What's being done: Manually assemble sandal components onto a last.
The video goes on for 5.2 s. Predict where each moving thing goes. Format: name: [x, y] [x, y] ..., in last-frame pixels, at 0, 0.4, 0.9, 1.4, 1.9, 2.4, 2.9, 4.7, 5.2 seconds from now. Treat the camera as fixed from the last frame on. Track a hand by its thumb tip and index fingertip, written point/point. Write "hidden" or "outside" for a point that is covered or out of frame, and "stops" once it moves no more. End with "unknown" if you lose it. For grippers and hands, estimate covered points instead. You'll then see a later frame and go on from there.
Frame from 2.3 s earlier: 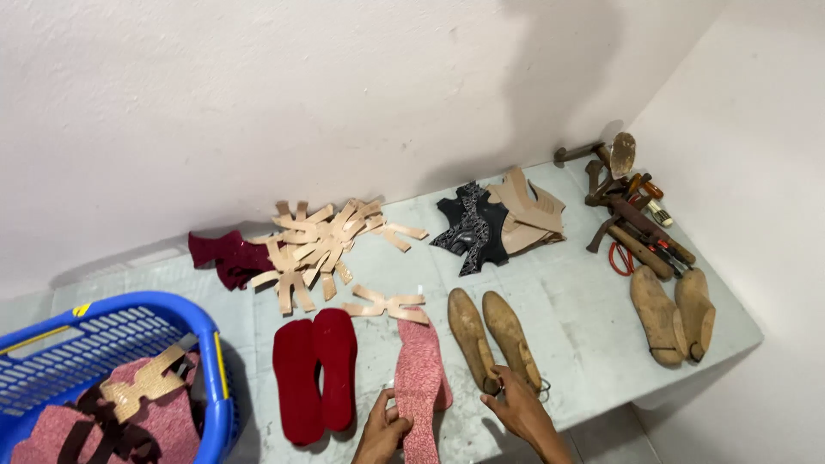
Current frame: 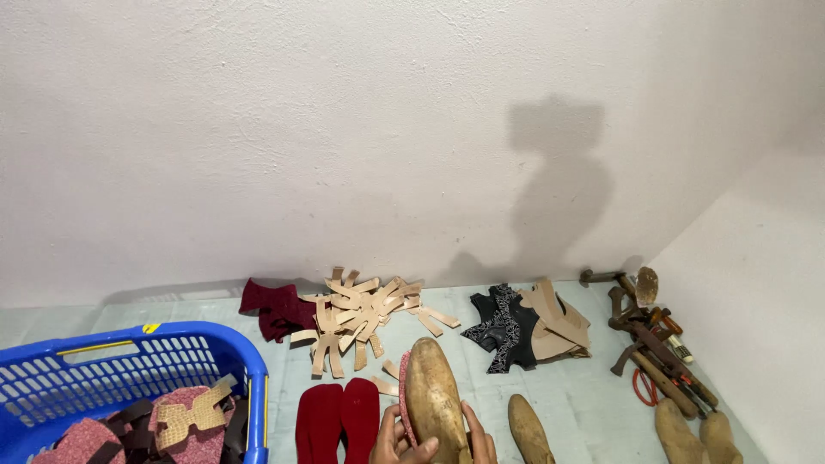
wooden shoe last: [436, 406] [435, 371] [430, 345] [419, 345] [372, 356] [373, 381] [350, 382] [385, 392] [377, 441]
pink speckled insole: [404, 397] [403, 364] [393, 310] [384, 295] [351, 290] [379, 352] [370, 353] [392, 332] [395, 403]
left hand: [429, 433]/[410, 404] [440, 401]/[407, 351] [471, 409]/[382, 304] [461, 397]/[399, 305] [396, 373]/[330, 320] [389, 398]/[326, 346] [351, 388]/[280, 341] [407, 438]/[348, 348] [367, 460]/[347, 423]
right hand: [454, 439]/[468, 409] [436, 416]/[470, 359] [428, 395]/[467, 341] [428, 385]/[453, 336] [446, 437]/[444, 423] [441, 415]/[431, 428] [436, 428]/[434, 402] [463, 385]/[456, 391] [452, 409]/[457, 413]

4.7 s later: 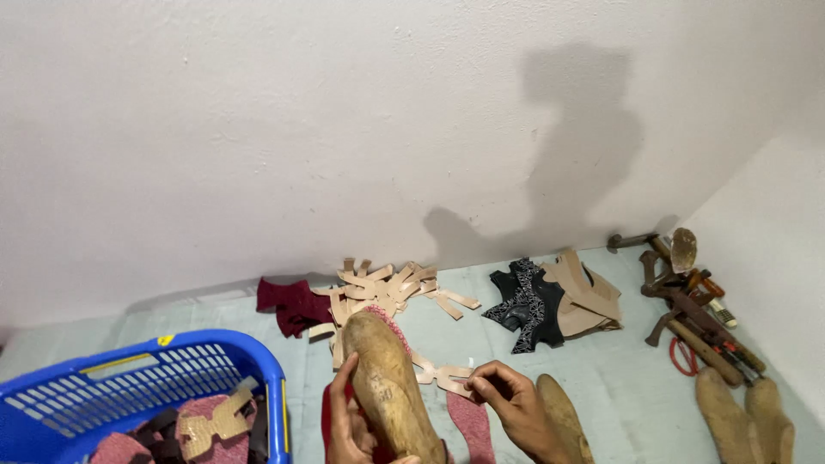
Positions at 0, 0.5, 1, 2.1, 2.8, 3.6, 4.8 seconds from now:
wooden shoe last: [392, 400] [395, 427] [378, 415] [390, 410] [403, 421] [411, 418] [429, 429]
pink speckled insole: [397, 335] [411, 388] [393, 379] [409, 379] [381, 384] hidden [435, 355]
beige H-shaped sandal strap: [441, 375] [441, 375] [422, 343] [457, 359] [416, 380] [412, 377] [423, 392]
left hand: [415, 451]/[352, 352] [385, 447]/[365, 409] [349, 410]/[367, 396] [400, 419]/[376, 399] [413, 423]/[396, 397] [424, 429]/[404, 387] [413, 425]/[407, 401]
right hand: [476, 381]/[470, 386] [468, 396]/[473, 399] [437, 365]/[434, 349] [470, 355]/[468, 340] [462, 373]/[462, 338] [430, 394]/[432, 365] [437, 384]/[449, 374]

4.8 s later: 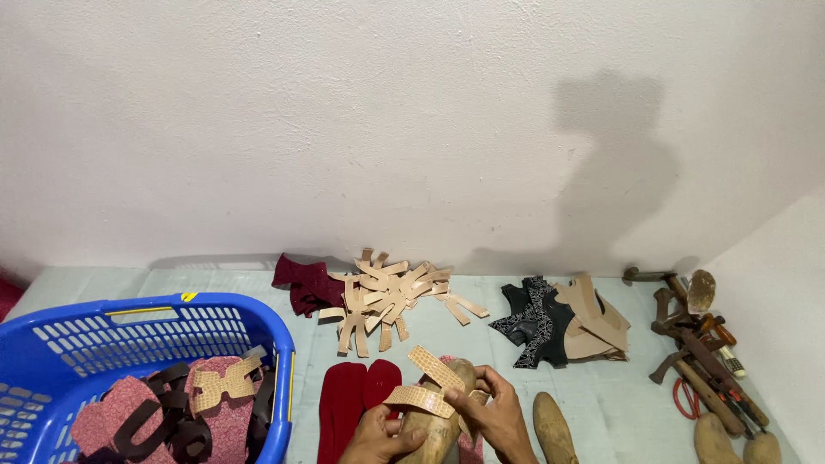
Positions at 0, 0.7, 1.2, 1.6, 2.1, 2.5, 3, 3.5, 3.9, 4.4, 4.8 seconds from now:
wooden shoe last: [436, 432] [437, 439] [431, 437] [434, 438] [440, 440] [438, 437] [438, 443] [437, 443] [435, 441] [444, 441] [463, 453]
pink speckled insole: [447, 361] [457, 372] [450, 363] [454, 364] [460, 368] [454, 359] [463, 370] [459, 370] [467, 376] [466, 408] [482, 440]
beige H-shaped sandal strap: [438, 391] [441, 401] [437, 396] [443, 394] [448, 399] [442, 391] [448, 403] [445, 399] [444, 404] [439, 426] [444, 435]
left hand: [421, 425]/[414, 404] [420, 398]/[435, 418] [415, 396]/[430, 408] [417, 398]/[429, 418] [426, 421]/[432, 414] [425, 421]/[428, 408] [427, 428]/[429, 414] [425, 426]/[429, 407] [408, 391]/[393, 373] [418, 393]/[424, 397] [438, 412]/[443, 417]
right hand: [448, 389]/[459, 381] [439, 404]/[462, 395] [455, 402]/[468, 375] [462, 396]/[460, 386] [457, 408]/[476, 361] [458, 404]/[472, 353] [468, 415]/[465, 385] [463, 413]/[460, 384] [465, 420]/[467, 399] [468, 450]/[470, 419] [496, 439]/[491, 429]

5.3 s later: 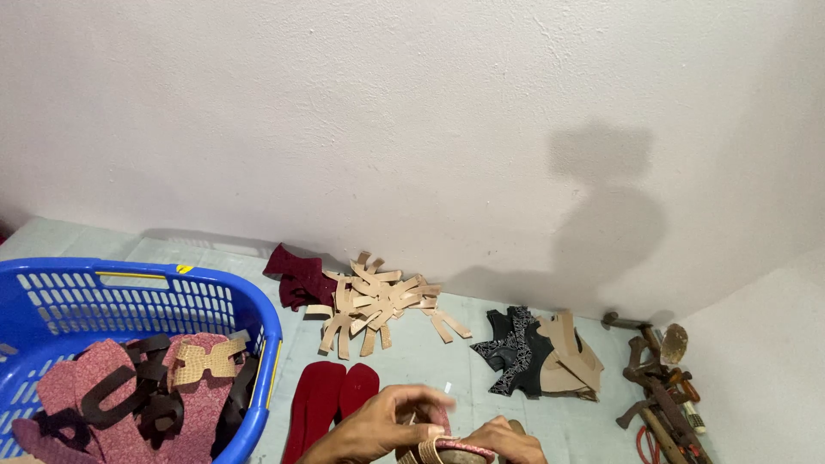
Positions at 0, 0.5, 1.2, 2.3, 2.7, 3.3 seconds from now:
wooden shoe last: [454, 458] [461, 437] [460, 441] [432, 417] [424, 450] [430, 436]
pink speckled insole: [462, 446] [463, 417] [464, 425] [439, 395] [441, 447] hidden
beige H-shaped sandal strap: [423, 452] [448, 448] [485, 458] [449, 436] [488, 445] [448, 456]
left hand: [436, 431]/[441, 409] [443, 437]/[445, 414] [455, 452]/[449, 414] [431, 433]/[428, 395] [430, 452]/[433, 431] [440, 462]/[445, 424]
right hand: [480, 451]/[470, 441] [455, 456]/[460, 421] [464, 450]/[495, 411] [488, 411]/[490, 409] [484, 439]/[488, 438] [492, 463]/[479, 404]

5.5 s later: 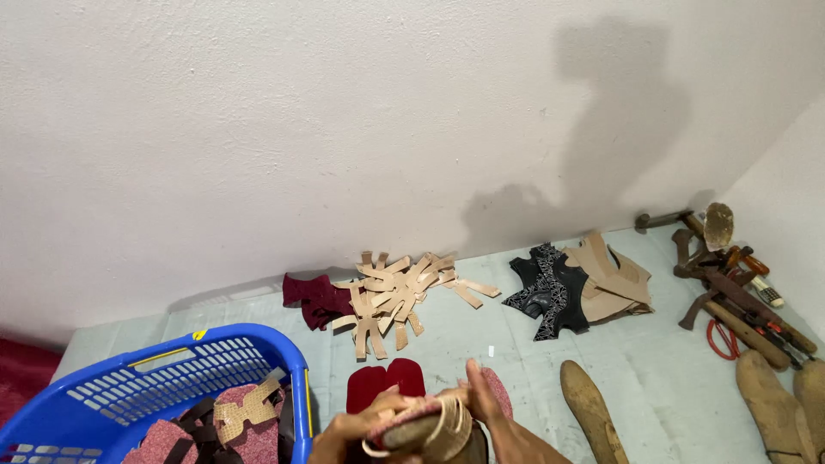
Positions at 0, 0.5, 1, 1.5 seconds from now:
wooden shoe last: [432, 438] [450, 417] [480, 443] [488, 425]
pink speckled insole: [407, 415] [399, 370] [523, 413] [518, 388]
beige H-shaped sandal strap: [446, 432] [434, 391] [435, 442] [434, 438]
left hand: [415, 444]/[393, 418] [419, 401]/[391, 342] outside/[428, 415] outside/[440, 425]
right hand: outside/[479, 363] [463, 450]/[461, 334] outside/[437, 373] outside/[432, 370]

